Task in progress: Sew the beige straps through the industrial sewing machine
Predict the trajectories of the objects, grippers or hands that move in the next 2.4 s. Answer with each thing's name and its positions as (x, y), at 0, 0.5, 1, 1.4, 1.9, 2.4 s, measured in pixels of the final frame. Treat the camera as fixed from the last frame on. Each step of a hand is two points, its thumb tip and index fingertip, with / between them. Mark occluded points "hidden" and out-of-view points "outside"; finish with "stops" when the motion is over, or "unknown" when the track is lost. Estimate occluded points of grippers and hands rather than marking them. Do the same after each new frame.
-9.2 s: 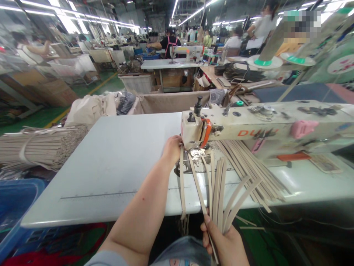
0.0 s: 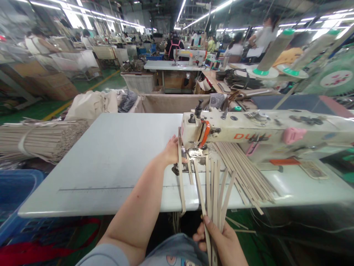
bunch of beige straps: (214, 207) (214, 207) (215, 207) (215, 205) (216, 206) (210, 200)
long beige strap: (181, 176) (178, 177) (175, 178) (174, 178) (173, 177) hidden
right hand: (199, 212)/(200, 221) (202, 210)/(200, 218) (204, 209)/(202, 216) (204, 209)/(202, 216) (205, 211)/(202, 220) (197, 204)/(198, 199)

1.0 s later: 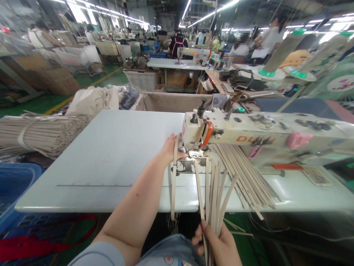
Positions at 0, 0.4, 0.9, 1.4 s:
bunch of beige straps: (213, 210) (214, 208) (215, 209) (209, 203)
left hand: (185, 156)/(183, 139) (185, 154)/(184, 140) (185, 145)/(187, 138) unknown
right hand: (202, 211)/(200, 218) (203, 212)/(200, 218) (203, 213)/(200, 223) (196, 207)/(196, 201)

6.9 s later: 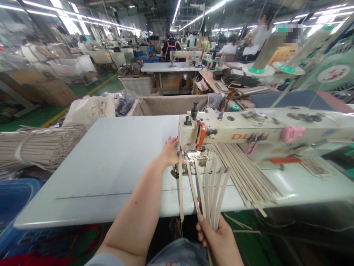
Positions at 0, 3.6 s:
long beige strap: (181, 183) (172, 180)
left hand: (182, 162)/(183, 142) (184, 143)/(186, 138)
right hand: (197, 210)/(199, 220) (196, 204)/(197, 202)

